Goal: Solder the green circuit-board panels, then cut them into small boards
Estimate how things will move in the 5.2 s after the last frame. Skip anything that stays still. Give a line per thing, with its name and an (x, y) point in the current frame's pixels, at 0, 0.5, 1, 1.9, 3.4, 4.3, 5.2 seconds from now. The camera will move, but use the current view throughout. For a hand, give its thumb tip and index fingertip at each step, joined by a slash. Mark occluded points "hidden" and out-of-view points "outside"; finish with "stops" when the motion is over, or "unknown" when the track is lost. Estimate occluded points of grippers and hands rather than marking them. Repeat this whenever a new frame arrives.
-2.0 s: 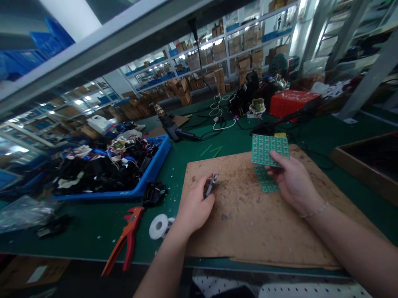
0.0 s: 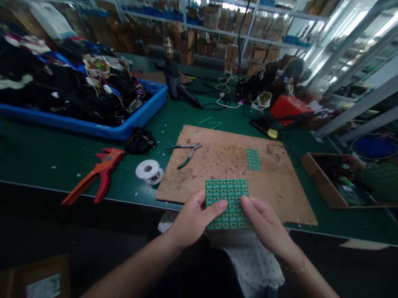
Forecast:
large green circuit-board panel: (226, 204) (223, 232) (227, 234) (228, 223) (225, 247) (217, 212) (229, 225)
left hand: (229, 201)/(234, 191) (232, 235)/(239, 219) (239, 233)/(243, 222) (235, 210)/(238, 216) (236, 243)/(244, 231) (233, 210)/(233, 210) (232, 204)/(238, 213)
right hand: (241, 200)/(226, 204) (238, 237)/(233, 253) unknown

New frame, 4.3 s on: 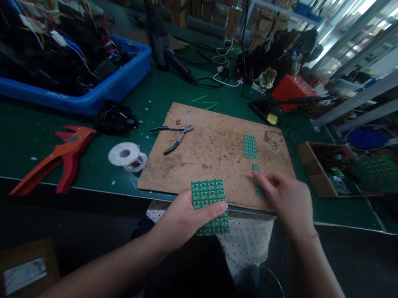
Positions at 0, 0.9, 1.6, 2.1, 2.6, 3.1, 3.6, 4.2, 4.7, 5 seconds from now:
large green circuit-board panel: (209, 205) (222, 219) (209, 209) (223, 217) (224, 219) (217, 217) (216, 208) (221, 212) (220, 224) (218, 212)
green circuit-board strip: hidden hidden hidden hidden hidden (229, 221) (253, 181) stops
left hand: (228, 204)/(227, 203) (226, 197)/(233, 206) (216, 188)/(222, 193) (228, 198)/(226, 218) (225, 193)/(225, 216) (217, 191)/(222, 216) (218, 185)/(219, 211) (223, 193)/(219, 216) (220, 195)/(224, 220) (216, 200)/(214, 222)
right hand: (257, 177)/(267, 190) (235, 198)/(216, 207) (244, 178)/(253, 192) (229, 209)/(219, 224) (232, 208)/(225, 226) (236, 205)/(226, 230) (257, 180)/(264, 197) (222, 208)/(220, 223) (226, 211)/(218, 228) (223, 205)/(218, 220)

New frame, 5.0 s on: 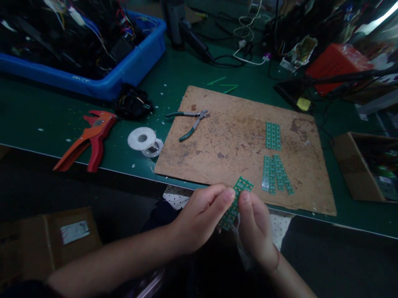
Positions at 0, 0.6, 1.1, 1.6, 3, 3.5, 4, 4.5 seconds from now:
narrow green circuit-board panel: (273, 136) (273, 136) (273, 136) (273, 136) (273, 136) (275, 134) (279, 129) (276, 145)
left hand: (233, 192)/(229, 213) (238, 207)/(231, 222) (233, 195)/(227, 219) (228, 196)/(232, 235) (293, 173)/(264, 174) (282, 151)/(262, 151) (277, 123)/(266, 120) (293, 126)/(276, 139)
right hand: (240, 197)/(233, 212) (246, 192)/(243, 208) (240, 194)/(238, 212) (233, 211)/(230, 237) (293, 177)/(293, 191) (279, 144)/(293, 120) (286, 132)/(291, 109) (297, 133)/(302, 126)

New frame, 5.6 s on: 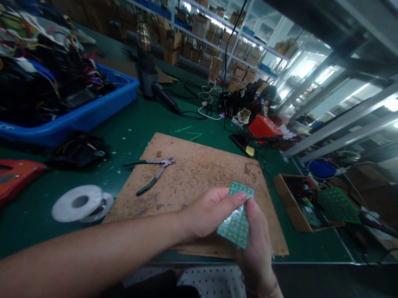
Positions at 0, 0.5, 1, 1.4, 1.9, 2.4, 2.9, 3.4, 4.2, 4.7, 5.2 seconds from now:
narrow green circuit-board panel: (236, 215) (235, 216) (229, 196) (219, 185) (228, 198) (233, 202) (237, 226) (238, 235) hidden hidden hidden
green circuit-board strip: hidden hidden (243, 206) (231, 212) hidden hidden hidden hidden hidden hidden hidden
left hand: (249, 195)/(244, 213) (247, 196)/(245, 213) (239, 179)/(240, 202) (229, 170)/(218, 189) (242, 189)/(225, 213) (241, 187)/(233, 204) (248, 201)/(244, 230) (250, 211)/(248, 240) (232, 194)/(225, 206) (237, 211)/(234, 204) (253, 238)/(249, 221)
right hand: (241, 212)/(231, 195) (233, 217)/(229, 201) (249, 192)/(234, 198) (228, 207)/(226, 217) (238, 200)/(230, 209) (238, 201)/(234, 218) (243, 209)/(238, 226) (245, 230)/(238, 251) (244, 221)/(247, 239) (266, 224)/(260, 214) (266, 222)/(255, 221)

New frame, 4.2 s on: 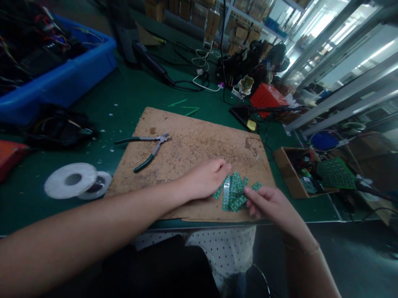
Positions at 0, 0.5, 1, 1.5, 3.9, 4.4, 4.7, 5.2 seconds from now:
green circuit-board strip: hidden hidden hidden hidden hidden hidden (317, 189) (261, 200)
left hand: (233, 166)/(226, 178) (238, 181)/(235, 176) (254, 204)/(250, 190) (244, 194)/(244, 186) unknown
right hand: (245, 190)/(248, 206) (266, 192)/(261, 185) (268, 190)/(256, 190) (237, 181)/(233, 178) (290, 174)/(293, 168) (289, 181)/(287, 179) (309, 189)/(305, 184) (282, 209)/(263, 206)

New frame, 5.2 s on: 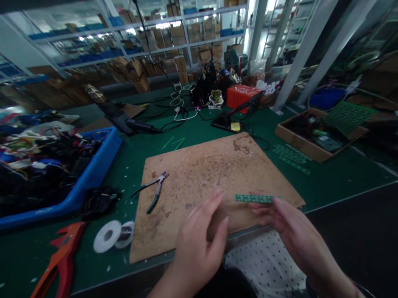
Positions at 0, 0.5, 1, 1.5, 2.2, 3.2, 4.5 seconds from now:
green circuit-board strip: (254, 199) (237, 224) (225, 229) (222, 232) (222, 224) (216, 231) (228, 223)
left hand: (219, 226)/(219, 201) (237, 229)/(238, 229) (234, 226)/(234, 232) (236, 231)/(228, 237) (223, 219)/(223, 233) (226, 229)/(212, 243) (224, 220)/(229, 232)
right hand: (275, 200)/(260, 204) (250, 224)/(249, 224) (242, 217)/(244, 235) (237, 215)/(233, 234) (236, 210)/(226, 228) (228, 218)/(223, 240) (236, 220)/(229, 226)

